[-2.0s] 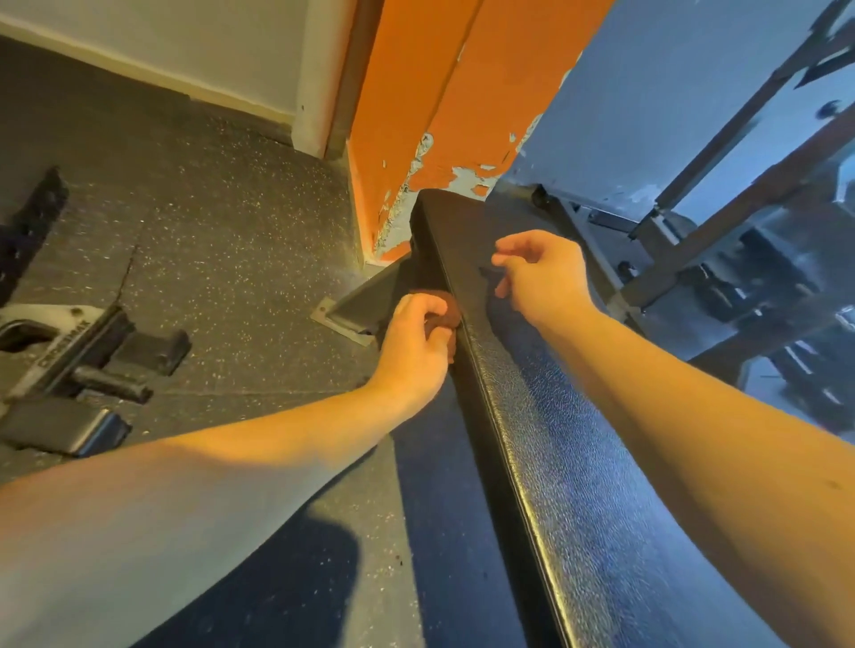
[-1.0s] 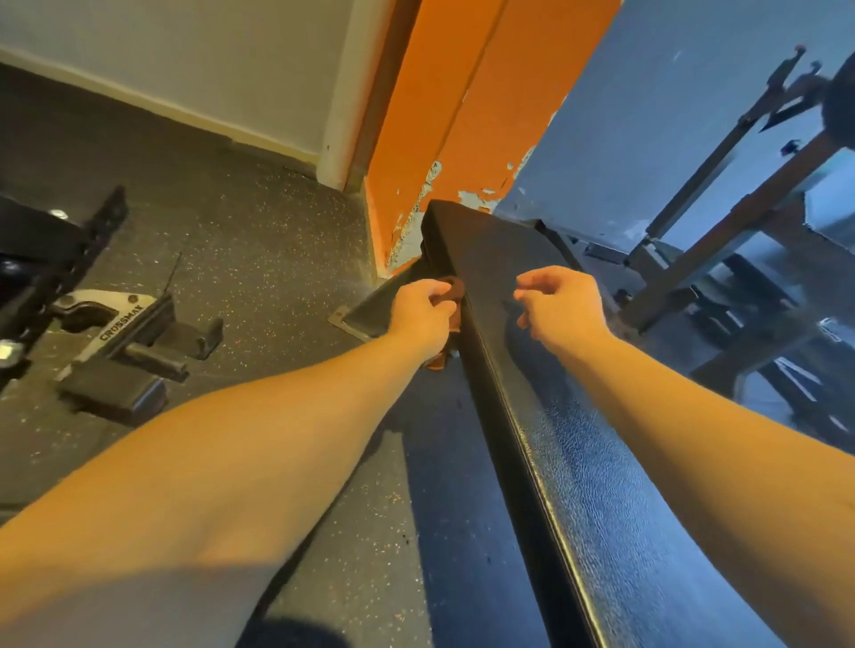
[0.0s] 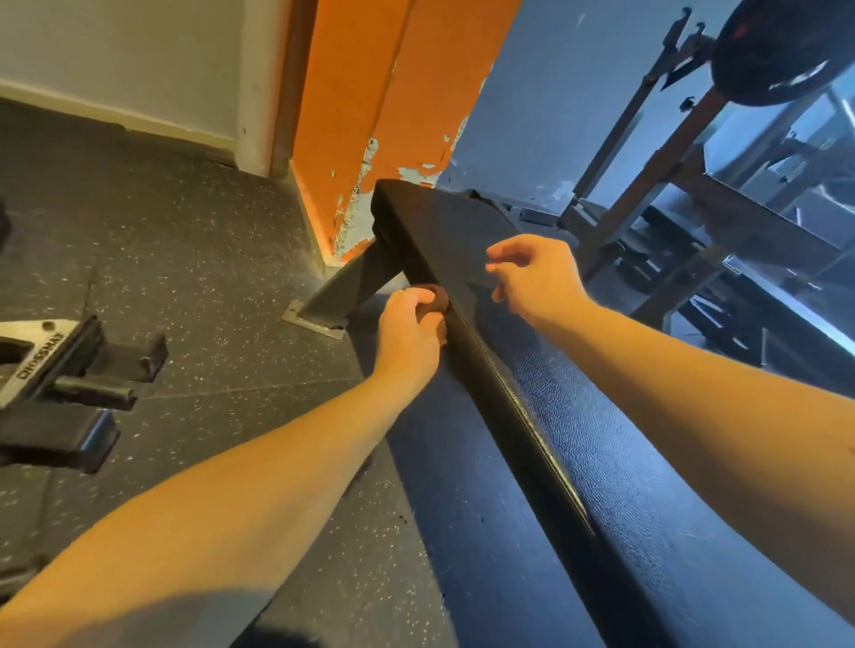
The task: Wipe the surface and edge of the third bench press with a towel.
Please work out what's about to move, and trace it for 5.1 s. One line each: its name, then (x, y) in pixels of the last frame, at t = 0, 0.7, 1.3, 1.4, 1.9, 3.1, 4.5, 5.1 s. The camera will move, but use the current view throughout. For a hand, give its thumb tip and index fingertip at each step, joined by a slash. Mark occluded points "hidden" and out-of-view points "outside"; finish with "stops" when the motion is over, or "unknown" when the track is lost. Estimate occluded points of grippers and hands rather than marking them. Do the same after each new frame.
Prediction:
brown towel: (433, 302) (458, 354) (471, 367) (472, 374) (482, 406) (518, 482) (469, 445) (452, 400)
left hand: (436, 306)/(440, 294) (457, 357)/(465, 346) (471, 370)/(482, 357) (470, 371)/(483, 361) (479, 388)/(482, 371) (503, 457)/(506, 436) (489, 397)/(494, 387) (478, 349)/(487, 346)
right hand: (498, 260)/(488, 254) (497, 275)/(488, 268) (500, 280)/(492, 271) (495, 281)/(487, 272) (507, 293)/(501, 281) (516, 315)/(509, 304) (538, 350)/(509, 329) (484, 373)/(480, 352)

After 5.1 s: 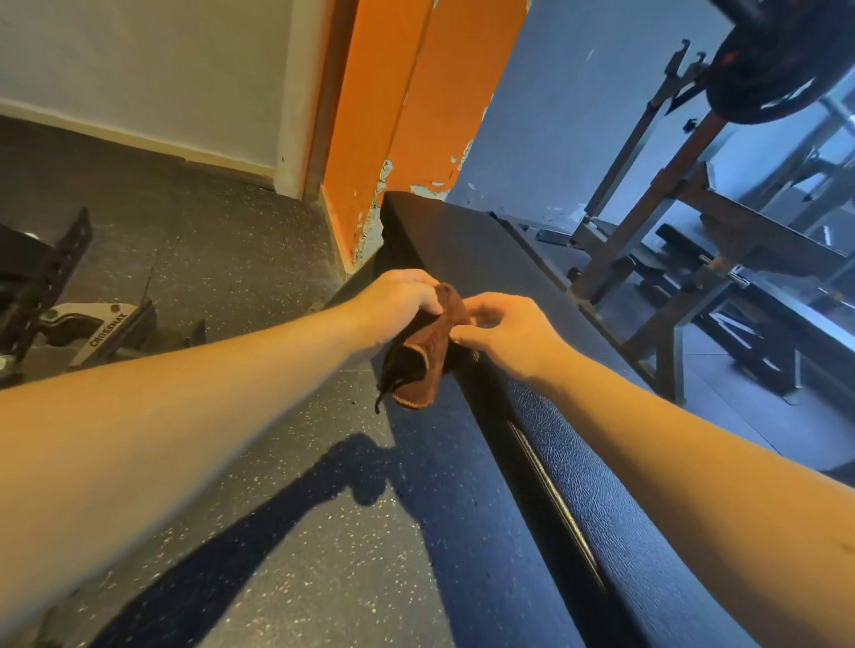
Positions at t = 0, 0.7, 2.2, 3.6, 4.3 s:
brown towel: (422, 350) (451, 325) (439, 331) (473, 448) (495, 462)
left hand: (440, 304)/(452, 306) (434, 296)/(423, 306) (443, 298)/(440, 297) (478, 394)/(462, 389) (497, 439)/(497, 421)
right hand: (450, 330)/(449, 314) (496, 289)/(502, 286) (447, 287)/(443, 289) (617, 431)/(605, 395) (612, 444)/(605, 409)

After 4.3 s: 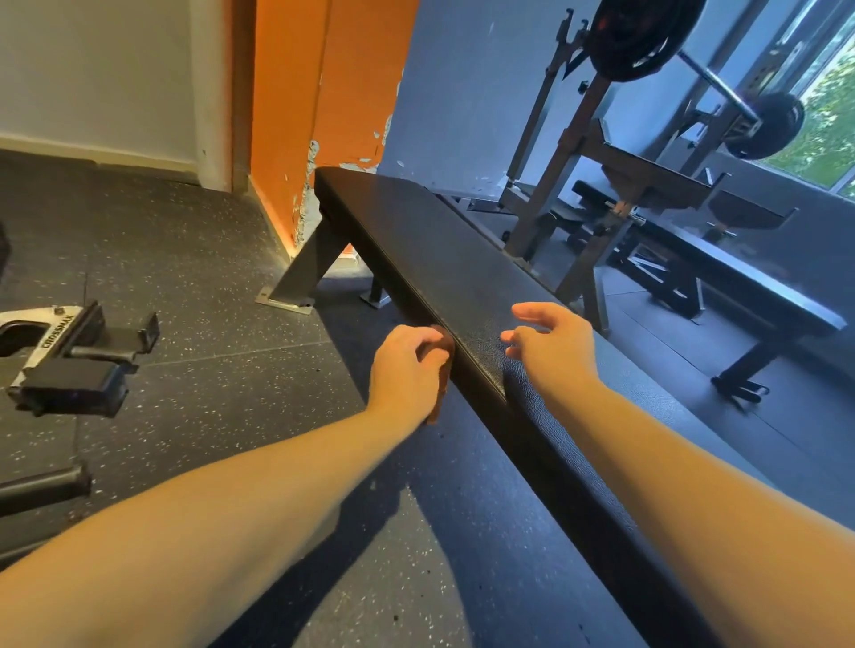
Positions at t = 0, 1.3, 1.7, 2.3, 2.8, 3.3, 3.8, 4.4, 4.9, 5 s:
brown towel: (441, 367) (438, 334) (486, 385) (488, 426) (498, 432) (475, 401) (470, 363) (483, 393) (509, 434) (483, 414)
left hand: (440, 348)/(438, 336) (433, 336)/(436, 325) (477, 386)/(489, 385) (476, 409)/(490, 408) (488, 412)/(494, 419) (470, 378)/(479, 389) (456, 364)/(476, 370) (461, 409)/(485, 390) (486, 450)/(512, 442) (463, 413)/(484, 401)
right hand: (524, 333)/(515, 307) (542, 354)/(530, 333) (538, 351)/(525, 329) (544, 352)/(531, 329) (554, 364)/(539, 342) (565, 376)/(552, 355) (574, 382)/(561, 362) (582, 390)/(567, 368) (591, 391)/(574, 369) (597, 393)/(579, 370)

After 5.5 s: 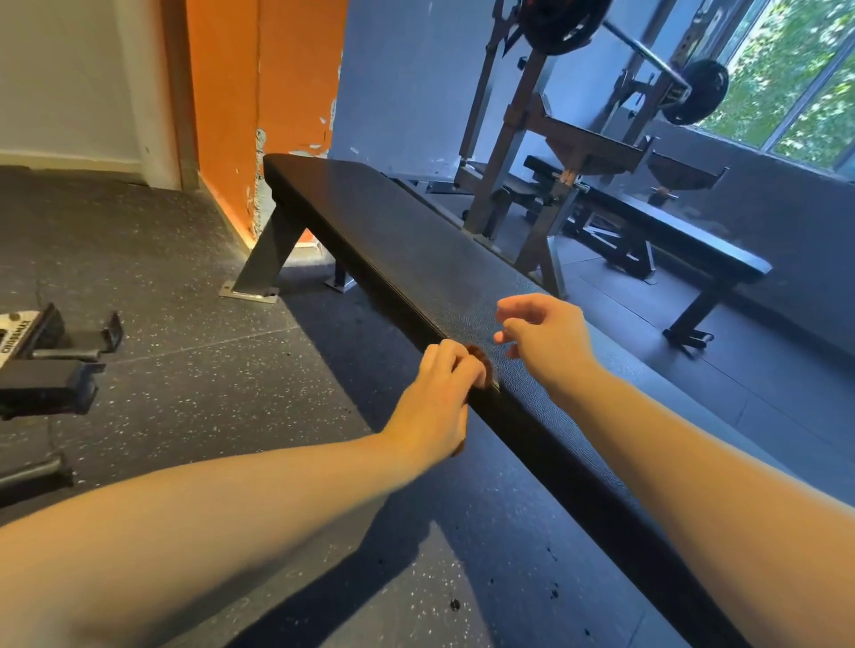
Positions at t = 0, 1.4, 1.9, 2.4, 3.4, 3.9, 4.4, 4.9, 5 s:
brown towel: (478, 371) (435, 374) (445, 408) (458, 401) (490, 430) (477, 409) (476, 410) (551, 490) (538, 506)
left hand: (463, 396)/(479, 382) (461, 327)/(461, 325) (441, 363)/(443, 358) (452, 365)/(435, 351) (480, 409)/(483, 397) (469, 408)/(469, 397) (467, 394)/(469, 381) (565, 483)/(570, 478) (546, 455)/(550, 449)
right hand: (517, 324)/(501, 306) (487, 315)/(471, 301) (503, 315)/(484, 297) (574, 367)/(564, 342) (632, 429)/(626, 403) (641, 419)/(640, 399) (642, 421)/(637, 399) (642, 421)/(641, 401) (650, 423)/(646, 401)

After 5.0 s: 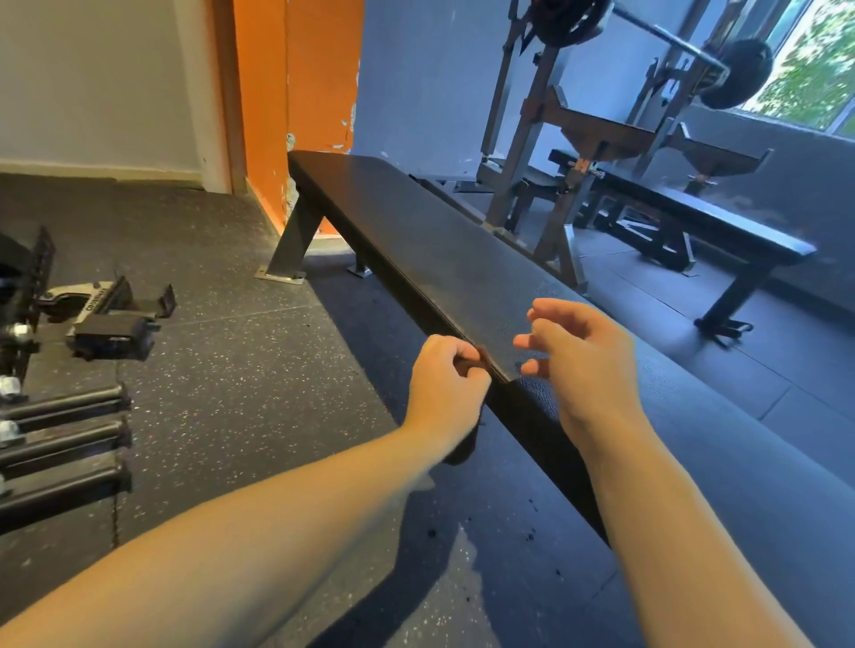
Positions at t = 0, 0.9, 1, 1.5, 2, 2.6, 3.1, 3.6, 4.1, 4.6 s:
brown towel: (468, 408) (463, 403) (462, 393) (494, 437) (508, 491) (491, 426) (496, 431) (495, 402) (499, 377) (498, 406)
left hand: (477, 367)/(479, 362) (472, 366)/(475, 360) (466, 360)/(469, 354) (492, 404)/(498, 397) (516, 430)/(518, 423) (527, 348)/(526, 339) (513, 381)/(508, 364) (526, 366)/(517, 353) (529, 327)/(514, 341) (523, 337)/(481, 343)
right hand: (543, 323)/(534, 302) (554, 351)/(545, 331) (565, 356)/(555, 338) (549, 336)/(541, 316) (561, 369)/(551, 349) (538, 381)/(534, 365) (529, 384)/(532, 378) (563, 373)/(533, 357) (513, 310)/(520, 312) (525, 340)/(506, 337)

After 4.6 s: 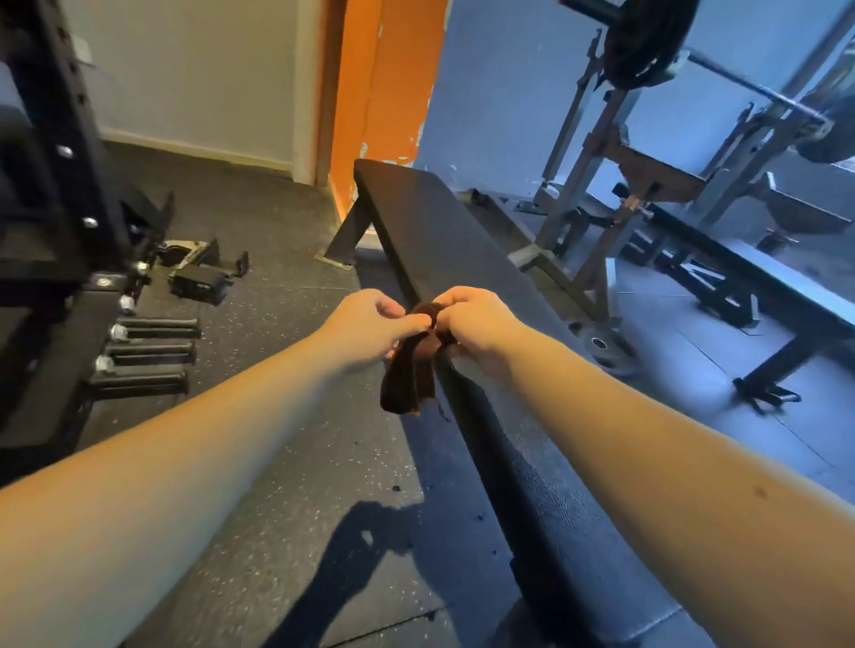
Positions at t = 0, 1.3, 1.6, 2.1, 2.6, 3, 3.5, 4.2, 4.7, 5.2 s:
brown towel: (413, 363) (467, 461) (446, 395) (462, 430) (470, 443) (452, 408) (477, 493) (475, 435) (520, 565) (523, 563)
left hand: (436, 318)/(413, 319) (458, 439)/(466, 431) (441, 386)/(438, 380) (457, 418)/(461, 413) (464, 435)/(466, 427) (447, 408)/(447, 403) (472, 471)/(472, 464) (471, 431)/(467, 423) (526, 549)/(524, 549) (514, 548)/(510, 543)
right hand: (444, 323)/(429, 318) (533, 422)/(532, 405) (542, 436)/(540, 418) (530, 436)/(527, 416) (563, 461)/(560, 443) (523, 453)/(522, 438) (536, 456)/(536, 442) (576, 478)/(573, 458) (568, 483)/(565, 464) (598, 506)/(599, 486)

